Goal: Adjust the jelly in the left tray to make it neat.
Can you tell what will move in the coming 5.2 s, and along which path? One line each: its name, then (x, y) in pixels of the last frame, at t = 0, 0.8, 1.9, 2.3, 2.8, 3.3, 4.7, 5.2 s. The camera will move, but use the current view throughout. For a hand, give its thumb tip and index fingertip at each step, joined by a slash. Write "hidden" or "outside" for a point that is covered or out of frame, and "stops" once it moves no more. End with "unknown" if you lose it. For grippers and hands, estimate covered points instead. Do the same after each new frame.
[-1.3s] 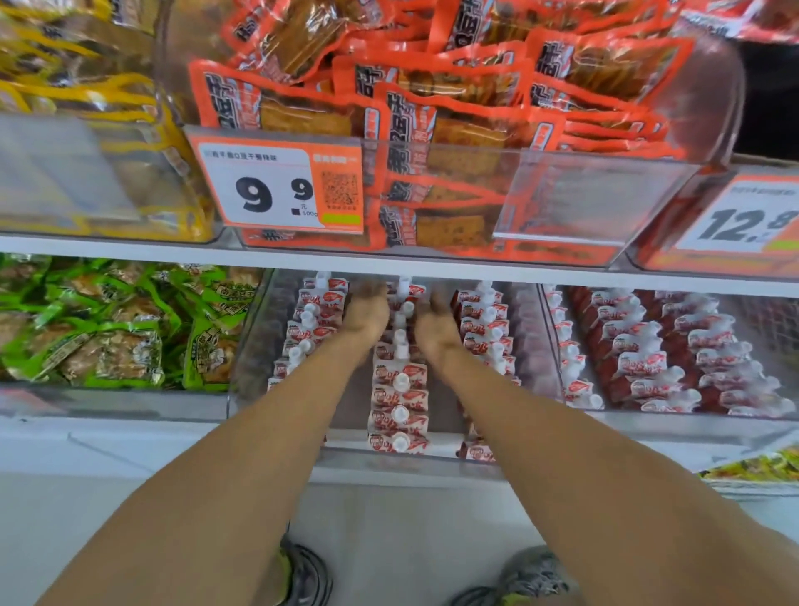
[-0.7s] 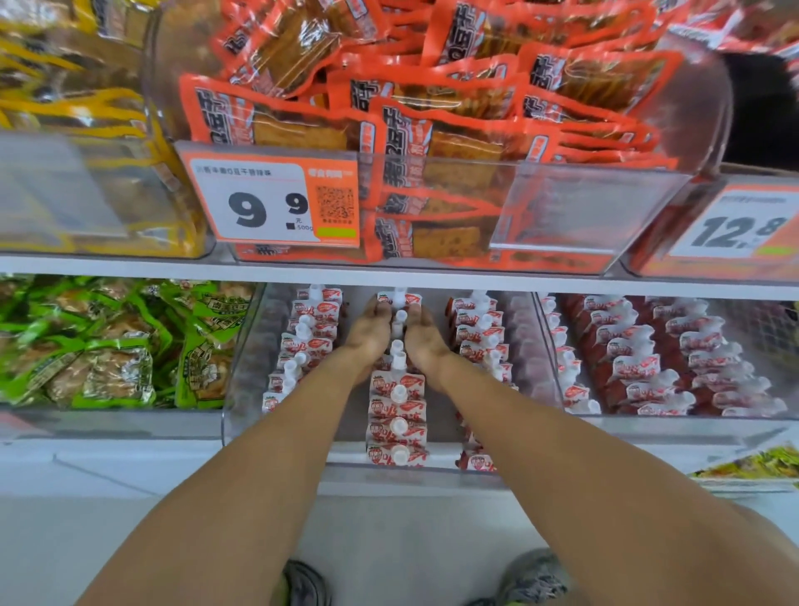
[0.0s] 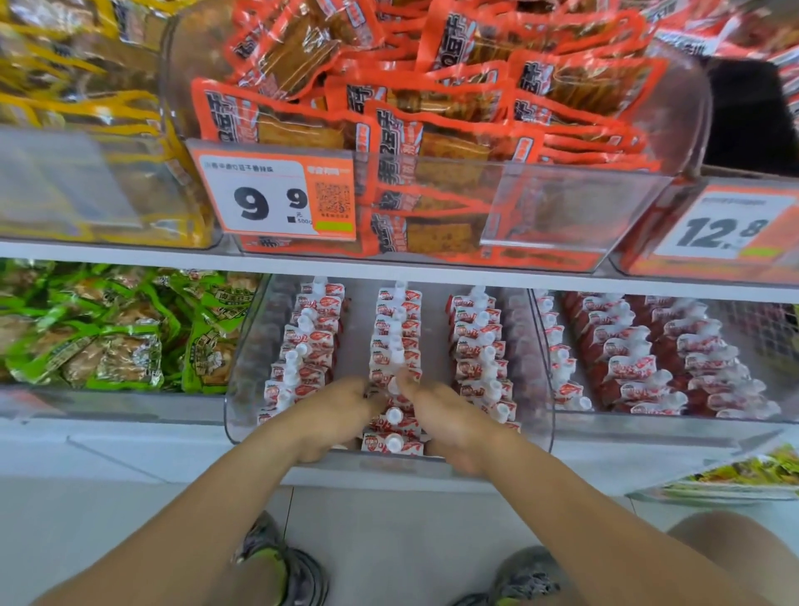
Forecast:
row of red-and-white jelly pouches: (396, 367) (389, 361) (389, 361) (389, 361) (393, 362) (393, 363) (410, 359) (410, 359)
left hand: (389, 392)/(399, 405) (339, 448)/(335, 452) (288, 448)/(237, 394) (408, 426)/(405, 409) (365, 302)/(359, 302) (369, 288)/(395, 313) (478, 298)/(462, 296) (504, 419)/(472, 434)
right hand: (401, 367)/(393, 378) (320, 301)/(330, 299) (275, 377)/(290, 364) (419, 424)/(419, 415) (407, 335)/(415, 339) (409, 291)/(399, 309) (537, 417)/(536, 406) (537, 418)/(533, 398)

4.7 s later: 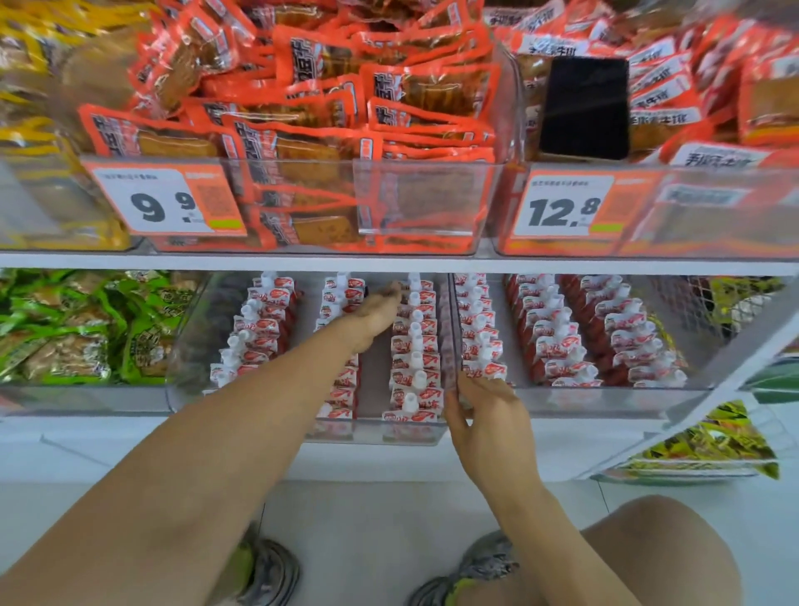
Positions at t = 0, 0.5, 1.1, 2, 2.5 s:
clear plastic tray of jelly pouches: (327, 356) (327, 356) (327, 356) (332, 350) (335, 333)
row of red-and-white jelly pouches: (338, 346) (338, 346) (338, 346) (330, 339) (332, 323)
row of red-and-white jelly pouches: (251, 340) (251, 340) (251, 340) (259, 336) (262, 325)
row of red-and-white jelly pouches: (415, 349) (416, 349) (417, 348) (411, 337) (410, 323)
left hand: (404, 287)/(397, 287) (421, 396)/(395, 411) (432, 400)/(410, 405) (273, 418)/(276, 416) (281, 401)/(286, 399)
right hand: (450, 392)/(449, 382) (449, 393)/(448, 375) (449, 394)/(446, 375) (352, 402)/(346, 400) (352, 386)/(352, 381)

